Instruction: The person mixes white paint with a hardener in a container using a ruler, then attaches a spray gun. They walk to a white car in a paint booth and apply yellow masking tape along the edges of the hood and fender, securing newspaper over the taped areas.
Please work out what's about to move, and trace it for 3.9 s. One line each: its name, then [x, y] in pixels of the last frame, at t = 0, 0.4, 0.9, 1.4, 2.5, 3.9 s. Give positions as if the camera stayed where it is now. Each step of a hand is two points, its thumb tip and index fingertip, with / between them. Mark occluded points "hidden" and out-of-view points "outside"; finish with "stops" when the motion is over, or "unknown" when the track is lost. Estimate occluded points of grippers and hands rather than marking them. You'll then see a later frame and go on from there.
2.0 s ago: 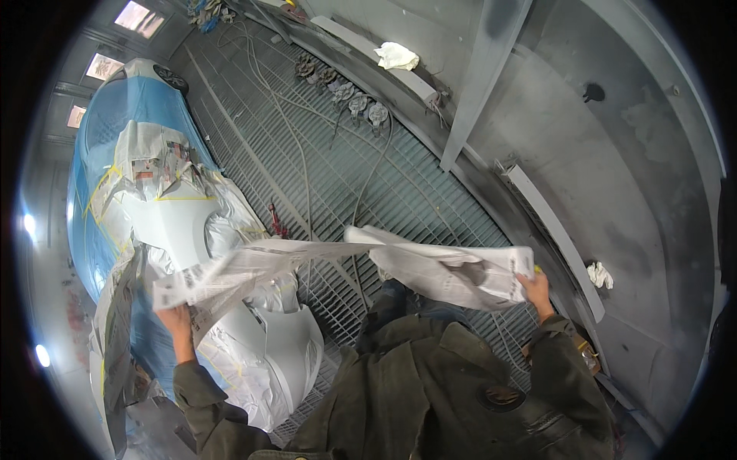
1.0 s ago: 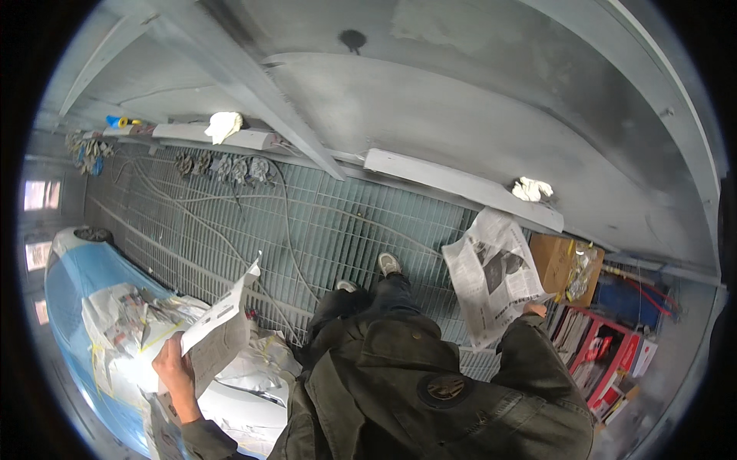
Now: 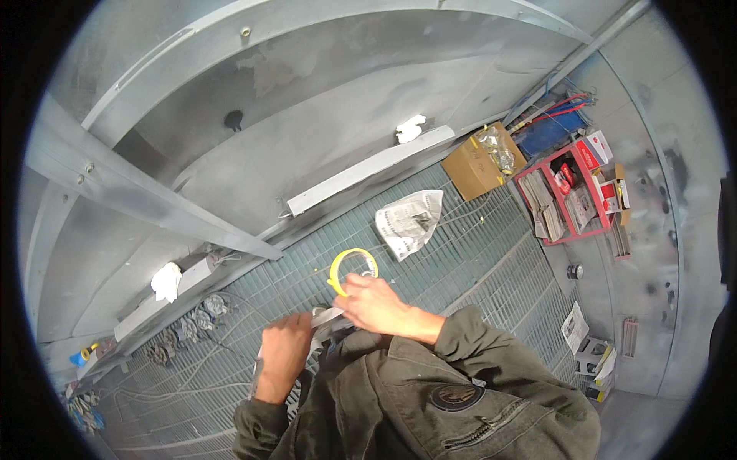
newspaper sheet with crane picture: [322, 328] [343, 313] [437, 110] outside outside outside
yellow masking tape roll: [354, 273] [360, 238] outside outside hidden hidden
left hand: [306, 330]/[301, 329] [318, 303]/[318, 295] [400, 162]/[411, 140] outside unknown
right hand: [348, 315]/[341, 303] [353, 293]/[340, 269] [472, 27]/[466, 15] outside unknown

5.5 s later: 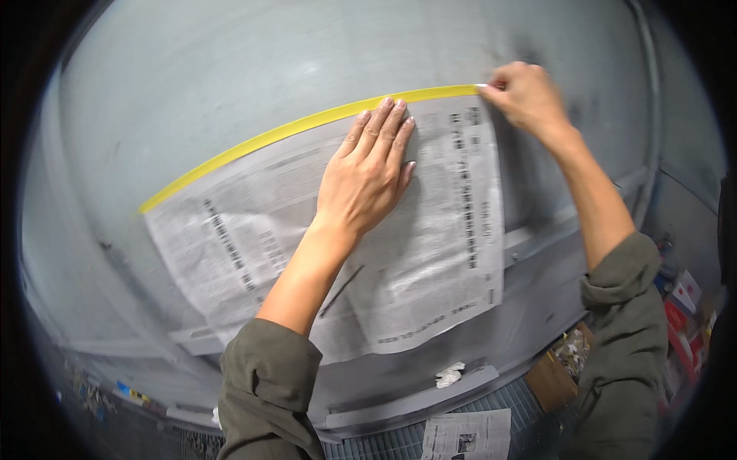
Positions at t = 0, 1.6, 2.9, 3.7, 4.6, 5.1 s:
newspaper sheet with crane picture: [346, 236] outside hidden hidden hidden hidden
left hand: [409, 163]/[408, 118] outside unknown
right hand: [484, 89]/[494, 90] [143, 362]/[138, 356] unknown

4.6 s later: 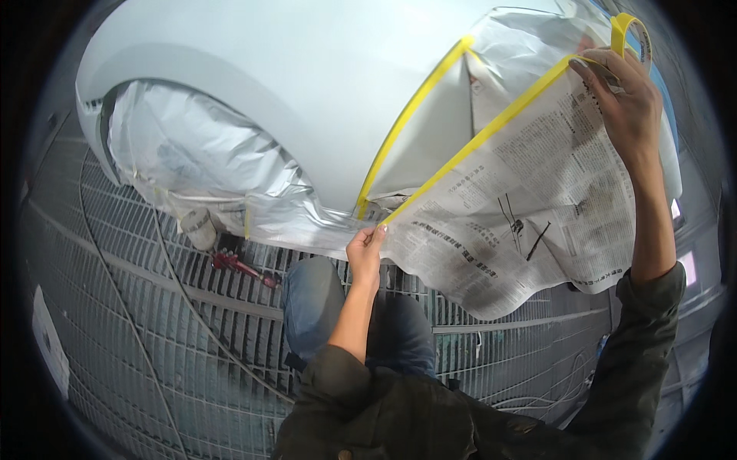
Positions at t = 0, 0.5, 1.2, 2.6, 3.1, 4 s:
newspaper sheet with crane picture: [524, 207] [488, 169] [487, 174] [497, 166] [503, 162] [530, 161]
yellow masking tape roll: [630, 41] outside outside outside outside [572, 5]
left hand: [383, 227]/[381, 228] [370, 208]/[370, 210] [374, 202]/[379, 213] [457, 192]/[419, 158] [485, 172]/[445, 125] [545, 125]/[502, 62]
right hand: [578, 69]/[581, 52] [537, 3]/outside outside [539, 13]/[538, 2] [527, 13]/[537, 9] [523, 28]/[532, 26]

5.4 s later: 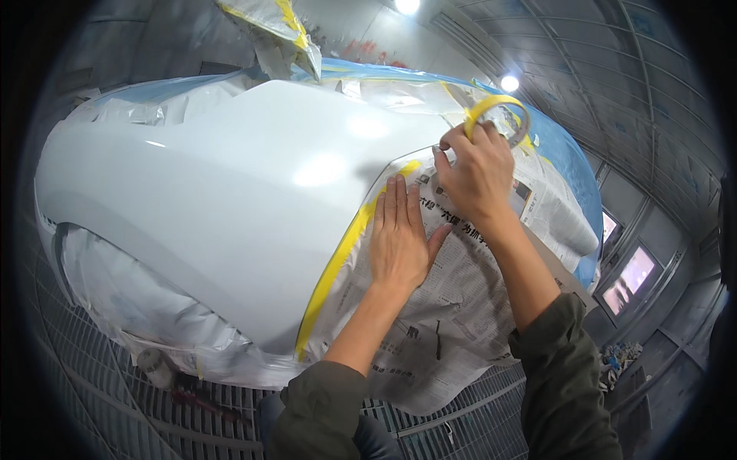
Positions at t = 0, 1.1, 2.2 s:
newspaper sheet with crane picture: [443, 293] [431, 283] [398, 300]
yellow masking tape roll: [497, 123] [474, 386] hidden
left hand: [448, 227]/[409, 185] [374, 326]/[354, 294] [352, 356]/[348, 350]
right hand: [443, 150]/[451, 144] [438, 392]/[457, 375] [420, 345]/[427, 337]

